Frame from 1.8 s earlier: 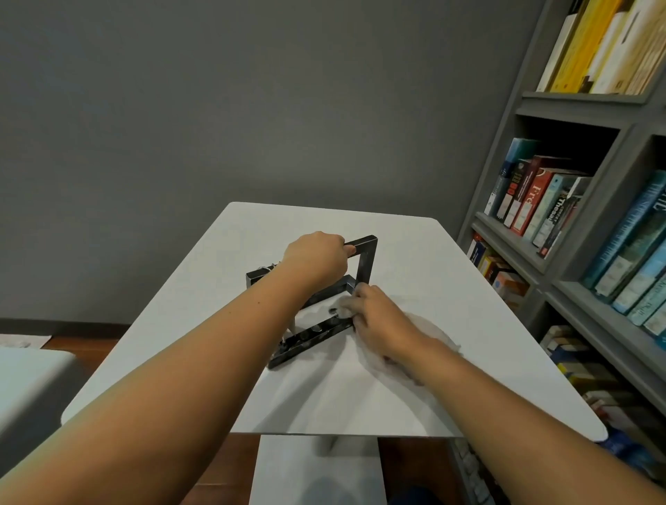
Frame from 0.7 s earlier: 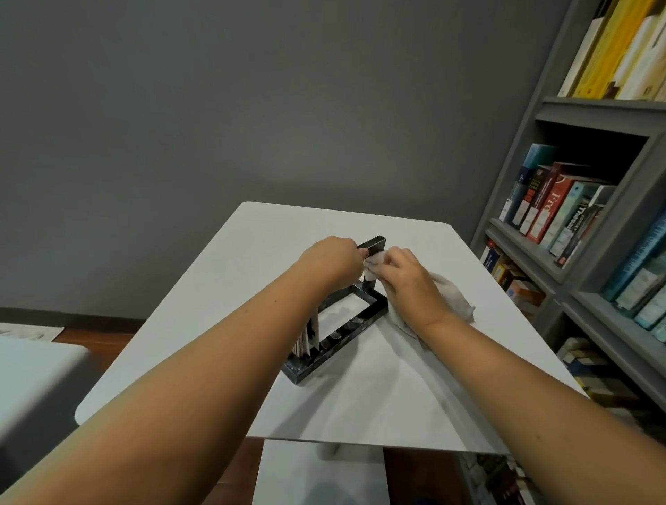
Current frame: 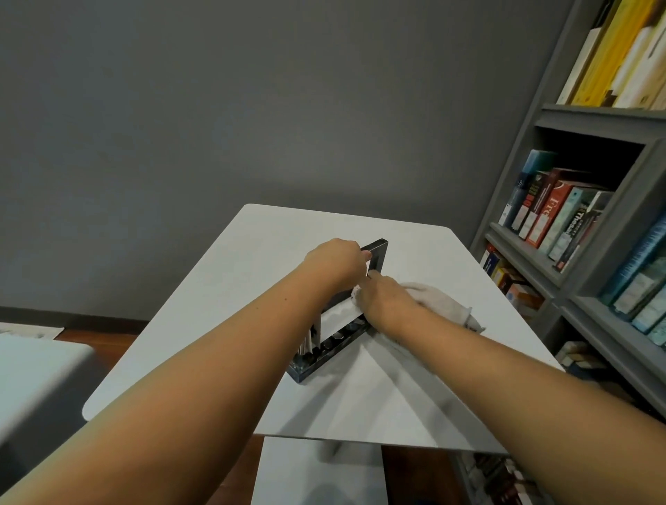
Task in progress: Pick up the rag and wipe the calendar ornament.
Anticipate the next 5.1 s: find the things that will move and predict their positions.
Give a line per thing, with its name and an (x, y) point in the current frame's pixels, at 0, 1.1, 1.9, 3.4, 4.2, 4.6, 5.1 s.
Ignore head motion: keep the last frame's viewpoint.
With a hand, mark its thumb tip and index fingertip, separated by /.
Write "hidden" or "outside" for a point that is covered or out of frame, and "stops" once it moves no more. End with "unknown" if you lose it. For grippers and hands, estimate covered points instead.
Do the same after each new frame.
black-framed flip calendar: (335, 308) (337, 306) (342, 312) (321, 269) (318, 268) (323, 277) (322, 296)
light grey rag: (435, 305) (391, 379) (416, 371) (370, 369) (351, 370) (331, 385) (404, 353)
left hand: (359, 252)/(357, 255) (367, 247)/(349, 261) (308, 290)/(299, 276) (275, 234)/(275, 241) (273, 233)/(272, 242) (279, 239)/(274, 249) (291, 265)/(287, 260)
right hand: (366, 291)/(363, 292) (351, 322)/(344, 319) (386, 309)/(373, 296) (355, 298)/(348, 292) (334, 294)/(327, 273) (298, 314)/(290, 315) (335, 320)/(314, 303)

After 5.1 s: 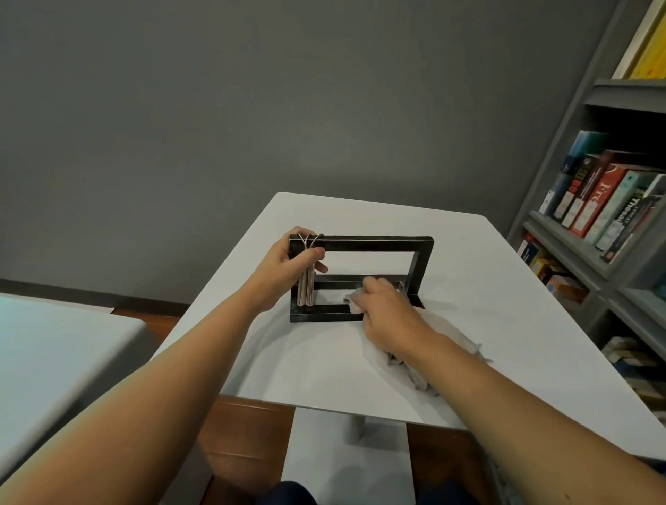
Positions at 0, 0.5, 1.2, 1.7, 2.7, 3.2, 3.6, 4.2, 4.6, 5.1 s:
light grey rag: (437, 338) (396, 333) (387, 315) (283, 312) (252, 313) (274, 306) (275, 305) (272, 306) (264, 322) (266, 337)
left hand: (325, 248)/(321, 244) (326, 250)/(322, 242) (320, 225)/(304, 202) (317, 219)/(327, 242) (267, 220)/(266, 243) (342, 245)/(341, 251) (311, 243)/(325, 244) (300, 246)/(311, 236) (287, 277)/(301, 270) (300, 277)/(302, 281)
right hand: (367, 304)/(347, 287) (317, 314)/(294, 303) (367, 260)/(354, 240) (331, 234)/(311, 217) (381, 243)/(361, 231) (354, 234)/(335, 233) (353, 229)/(348, 242) (344, 226)/(341, 240) (346, 228)/(350, 249) (346, 226)/(341, 238)

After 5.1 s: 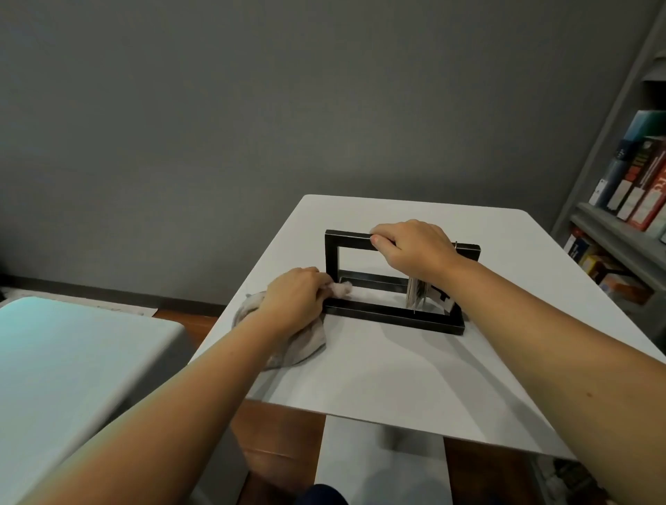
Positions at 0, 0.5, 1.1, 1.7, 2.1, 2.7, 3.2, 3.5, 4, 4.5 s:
black-framed flip calendar: (398, 283) (397, 282) (398, 283) (398, 283) (403, 273) (410, 270) (413, 277) (403, 275) (426, 280) (426, 280)
light grey rag: (297, 342) (294, 342) (306, 357) (288, 349) (304, 352) (349, 372) (317, 346) (321, 347) (375, 303) (420, 305)
left hand: (329, 282)/(331, 285) (323, 282)/(325, 286) (349, 304)/(351, 302) (322, 304)/(322, 303) (320, 270)/(327, 279) (375, 295)/(373, 297) (307, 268)/(313, 275) (312, 267)/(320, 271) (364, 212)/(377, 212) (404, 221)/(412, 210)
right hand: (375, 229)/(370, 241) (376, 229)/(372, 242) (375, 230)/(368, 235) (374, 229)/(365, 233) (383, 217)/(386, 235) (385, 215)/(387, 236) (383, 223)/(390, 244) (393, 234)/(381, 239) (374, 204)/(351, 216) (410, 223)/(388, 223)

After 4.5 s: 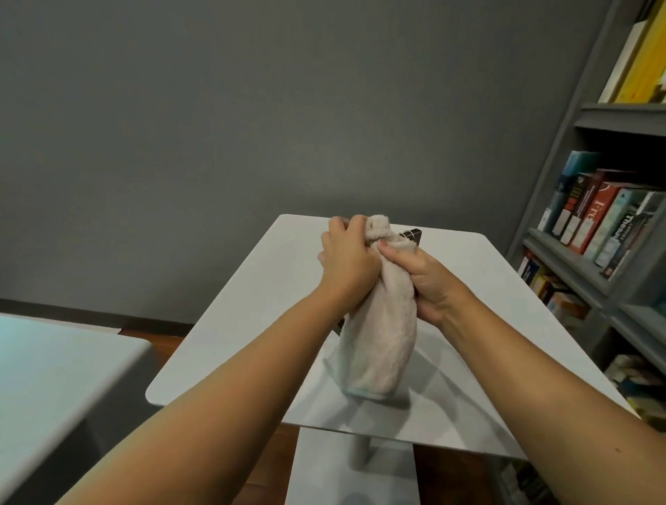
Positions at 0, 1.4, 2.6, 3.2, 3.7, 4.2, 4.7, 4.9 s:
black-framed flip calendar: (411, 238) (377, 262) (373, 246) (368, 245) (363, 248) (357, 259) (363, 265) (375, 271)
light grey rag: (381, 318) (451, 306) (404, 360) (412, 351) (416, 347) (429, 312) (443, 324) (454, 328)
left hand: (367, 240)/(375, 231) (386, 219)/(403, 229) (383, 199)/(400, 217) (378, 198)/(393, 216) (380, 201)/(395, 218) (370, 217)/(408, 218) (405, 239)/(427, 237) (377, 241)/(374, 241)
right hand: (371, 243)/(353, 242) (395, 248)/(400, 257) (398, 301)/(393, 267) (406, 289)/(404, 257) (409, 290)/(404, 259) (416, 239)/(401, 211) (413, 246)/(413, 246) (425, 255)/(416, 244)

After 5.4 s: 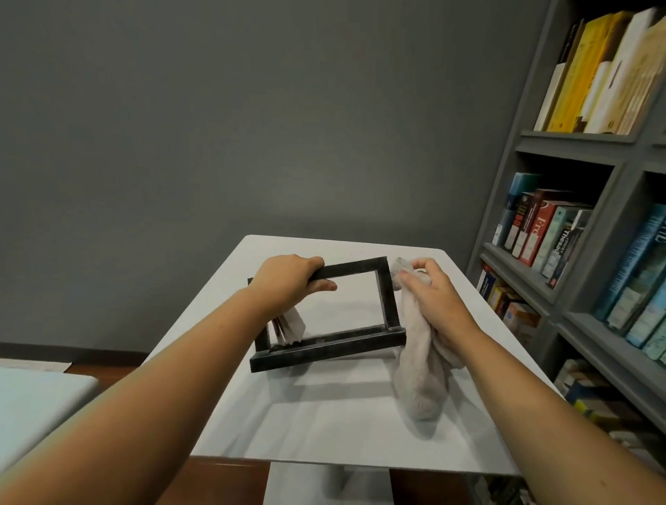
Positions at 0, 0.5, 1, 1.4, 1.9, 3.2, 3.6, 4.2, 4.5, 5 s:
black-framed flip calendar: (328, 312) (332, 330) (336, 332) (331, 331) (327, 329) (323, 324) (348, 282) (360, 257) (362, 254) (365, 252)
light grey rag: (419, 354) (422, 337) (433, 342) (431, 362) (422, 362) (422, 368) (376, 368) (355, 351) (327, 370) (344, 347)
left hand: (336, 277)/(312, 272) (341, 290)/(318, 287) (346, 291)/(322, 287) (348, 290)/(325, 282) (302, 318)/(276, 269) (283, 301)/(276, 309) (296, 256)/(301, 275) (296, 246)/(315, 270) (298, 243)/(318, 268) (296, 238)/(318, 266)
right hand: (399, 269)/(398, 270) (377, 282)/(372, 283) (394, 297)/(391, 294) (390, 300)/(390, 302) (387, 299)/(382, 301) (402, 303)/(399, 300) (375, 298)/(373, 300) (362, 282)/(365, 273) (330, 300)/(327, 294) (367, 272)/(373, 273)

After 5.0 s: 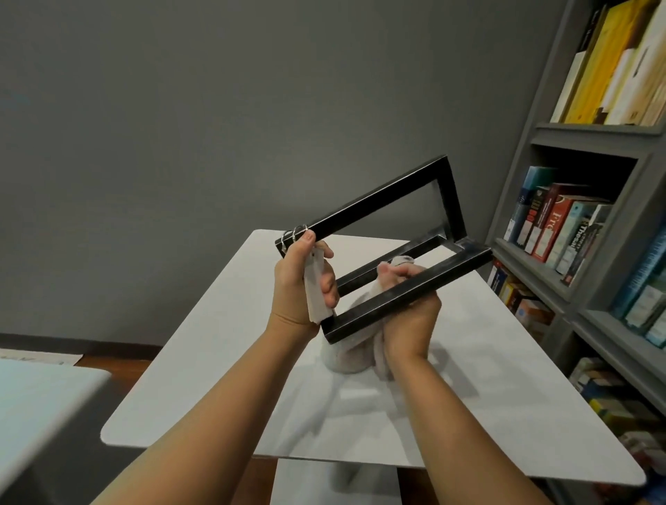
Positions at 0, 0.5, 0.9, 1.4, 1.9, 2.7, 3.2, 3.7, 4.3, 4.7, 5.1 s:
black-framed flip calendar: (383, 248) (392, 245) (395, 250) (359, 280) (346, 314) (341, 311) (336, 313) (341, 315) (342, 315) (341, 314) (347, 319)
light grey rag: (359, 344) (353, 352) (372, 342) (424, 348) (417, 349) (407, 316) (417, 309) (422, 339) (422, 356) (434, 342) (437, 348)
left hand: (312, 233)/(334, 262) (335, 230)/(345, 258) (343, 225)/(350, 253) (323, 252)/(318, 277) (326, 287)/(308, 315) (319, 293)/(306, 319) (313, 291)/(307, 310) stops
right hand: (383, 268)/(388, 269) (374, 293)/(373, 283) (398, 278)/(394, 271) (438, 286)/(443, 288) (375, 322)/(377, 323) (345, 326)/(334, 324) (369, 319)/(358, 295) (411, 278)/(403, 274) (396, 313)/(380, 319) (394, 322)/(360, 299) (368, 331)/(352, 307)

